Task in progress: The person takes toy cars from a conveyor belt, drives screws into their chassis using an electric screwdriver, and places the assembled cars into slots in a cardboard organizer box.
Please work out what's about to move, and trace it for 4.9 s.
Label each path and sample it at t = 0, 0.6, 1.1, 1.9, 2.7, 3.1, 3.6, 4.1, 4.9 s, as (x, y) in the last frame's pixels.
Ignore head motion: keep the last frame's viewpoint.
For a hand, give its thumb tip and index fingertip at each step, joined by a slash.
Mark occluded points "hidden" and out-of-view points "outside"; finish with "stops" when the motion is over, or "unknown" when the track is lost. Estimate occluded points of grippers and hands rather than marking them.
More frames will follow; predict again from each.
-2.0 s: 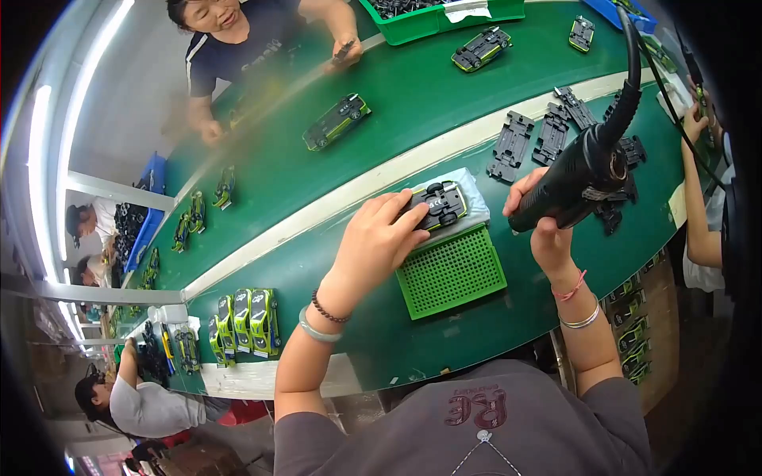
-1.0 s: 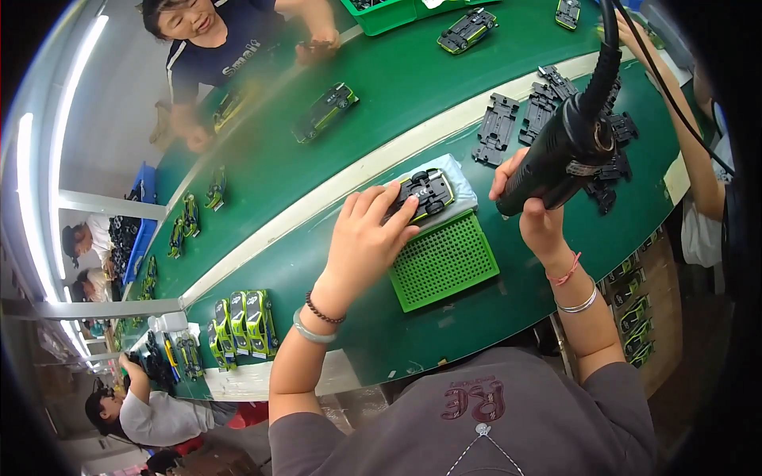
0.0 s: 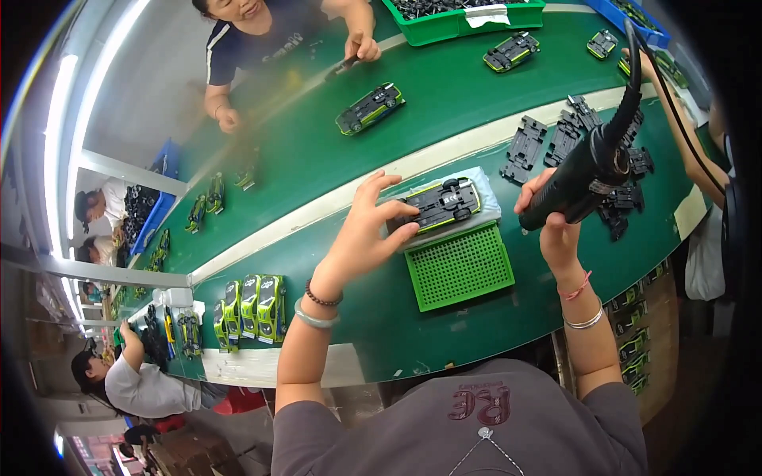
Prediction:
black plastic chassis plate: (341, 67) (341, 67) (313, 80) (245, 103) (211, 82) (195, 81) (298, 98) (324, 114) (332, 118)
left hand: (410, 226)/(413, 209) (310, 80)/(319, 98) (318, 103)/(295, 97) (275, 120)/(260, 125) (254, 105)/(231, 104) (245, 106)/(221, 109) (312, 123)/(300, 118) (347, 127)/(339, 121) (432, 199)/(431, 171)
right hand: (557, 220)/(530, 198) (558, 224)/(538, 188) (562, 217)/(541, 185) (565, 220)/(544, 184) (569, 217)/(548, 181) (571, 217)/(548, 182) (570, 216)/(547, 181) (562, 219)/(540, 189) (580, 234)/(538, 186)

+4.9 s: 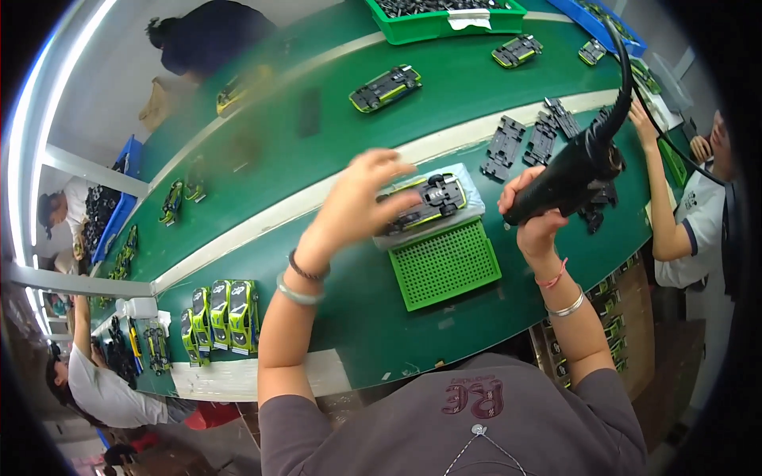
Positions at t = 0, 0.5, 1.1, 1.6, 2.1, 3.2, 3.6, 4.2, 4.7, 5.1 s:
black electric screwdriver: (564, 178) (565, 175) (553, 169) (551, 168) (548, 164) (570, 173) (599, 181) (540, 181) (529, 185) (538, 173)
black plastic chassis plate: (310, 112) (310, 99) (349, 49) (392, 61) (361, 63) (341, 98) stops
left hand: (413, 198)/(411, 169) (323, 102)/(300, 100) (351, 62)/(349, 25) (389, 70)/(410, 63) (382, 78)/(415, 80) (405, 204)/(407, 174) (415, 232)/(426, 194) stops
right hand: (567, 227)/(520, 183) (578, 215)/(524, 182) (561, 210)/(512, 181) (559, 208)/(509, 183) (556, 206)/(510, 178) (578, 220)/(521, 182) (633, 246)/(534, 172) (570, 241)/(472, 196) (555, 242)/(461, 202) (570, 229)/(467, 192)

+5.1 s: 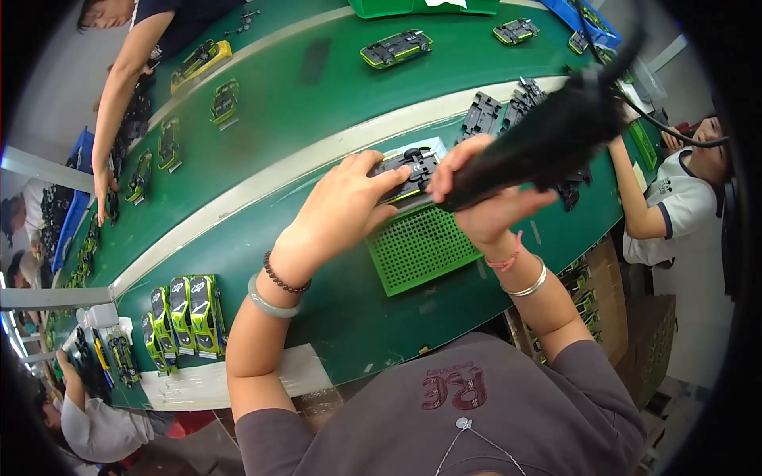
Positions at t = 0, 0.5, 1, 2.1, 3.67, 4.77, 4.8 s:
black electric screwdriver: (536, 143) (536, 83) (504, 69) (526, 149) (348, 85) (558, 167) (555, 165)
green and black toy car: (402, 176) (402, 176) (402, 176) (402, 176) (402, 176) (230, 144) (217, 148)
left hand: (388, 208)/(405, 171) (389, 209)/(406, 171) (387, 208)/(405, 169) (387, 206)/(404, 169) (349, 229)/(355, 176) (215, 150)/(207, 112) (209, 151)/(200, 117)
right hand: (570, 200)/(456, 161) (571, 146)/(461, 108) (535, 119)/(436, 113) (555, 206)/(454, 172) (375, 137)/(313, 149) (576, 208)/(507, 167) (574, 208)/(506, 167)

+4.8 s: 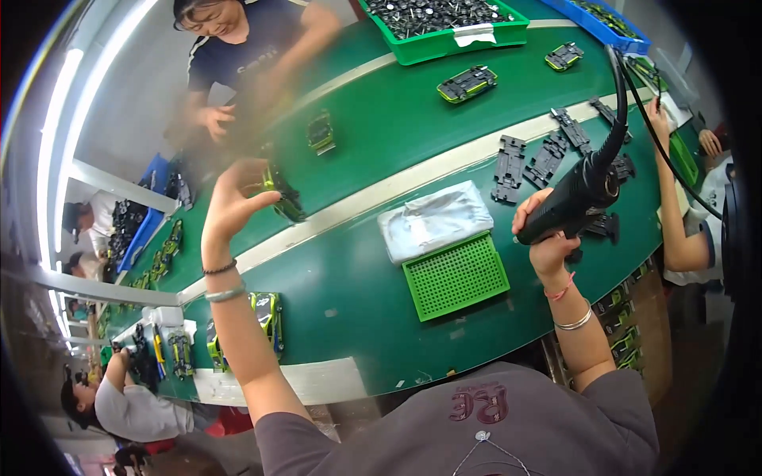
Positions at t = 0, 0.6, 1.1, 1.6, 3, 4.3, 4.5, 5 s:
black electric screwdriver: (570, 199) (568, 196) (564, 190) (566, 170) (500, 180) (526, 183) (510, 193) (639, 196)
green and black toy car: (282, 194) (402, 135) (224, 224) (189, 343) hidden hidden hidden hidden
left hand: (276, 194)/(268, 165) (405, 137)/(401, 119) (221, 242)/(211, 227) (194, 352)/(177, 345) (221, 337)/(216, 329) (338, 282)/(340, 284) (343, 286)/(344, 287) (349, 275)/(351, 275)
right hand: (586, 240)/(529, 204) (587, 233)/(528, 204) (579, 232)/(528, 202) (587, 199)/(532, 174) (509, 220)/(499, 201) (554, 234)/(510, 215) (539, 240)/(503, 213) (650, 247)/(586, 203)

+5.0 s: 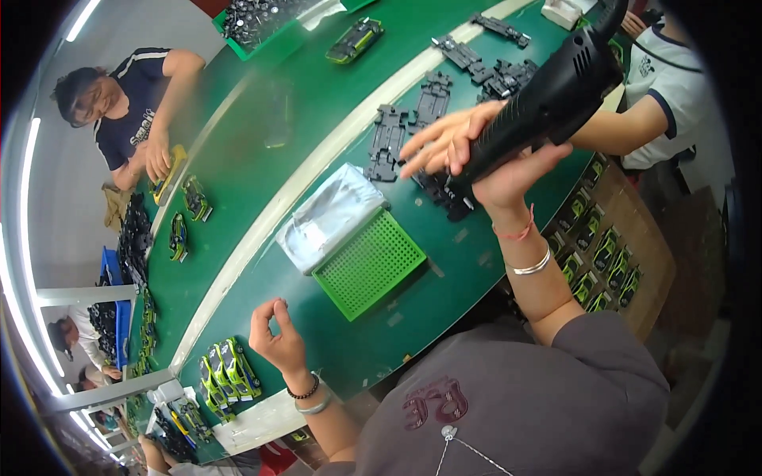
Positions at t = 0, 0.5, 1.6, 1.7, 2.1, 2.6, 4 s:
black electric screwdriver: (544, 105) (444, 161) (446, 144) (447, 146) (466, 147) (408, 163) (329, 106)
green and black toy car: (277, 119) (277, 119) (311, 210) (321, 219) (329, 215) stops
left hand: (276, 304)/(278, 303) (280, 297)/(277, 297) (309, 246)/(298, 207) (319, 254)/(314, 214) (330, 246)/(324, 211) stops
right hand: (583, 159)/(474, 141) (441, 197)/(412, 193) (458, 181)/(412, 186) (469, 193)/(411, 185) (492, 180)/(418, 176) (461, 219)/(358, 207) (369, 148)/(316, 154)

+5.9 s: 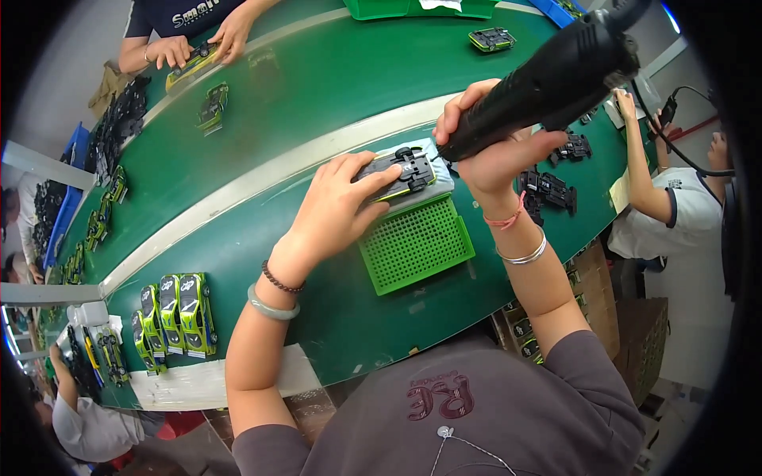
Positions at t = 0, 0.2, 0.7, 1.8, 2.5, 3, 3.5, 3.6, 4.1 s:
black electric screwdriver: (542, 86) (518, 81) (484, 68) (503, 151) (399, 74) (345, 83) (383, 71) (523, 74) (532, 151)
green and black toy car: (396, 174) (396, 174) (396, 174) (396, 174) (396, 174) (396, 174) (375, 175) (369, 167) (206, 164)
left hand: (380, 205)/(397, 169) (379, 204)/(397, 169) (382, 206)/(397, 172) (382, 205)/(397, 169) (347, 217)/(338, 171) (344, 220)/(335, 181) (339, 212)/(332, 168) (333, 201)/(323, 151) (214, 175)/(205, 155)
right hand: (579, 151)/(462, 104) (548, 139)/(443, 106) (511, 106)/(425, 106) (524, 211)/(433, 178) (458, 148)/(328, 133) (383, 144)/(312, 150) (435, 113)/(328, 122) (576, 146)/(426, 94) (553, 193)/(486, 162)

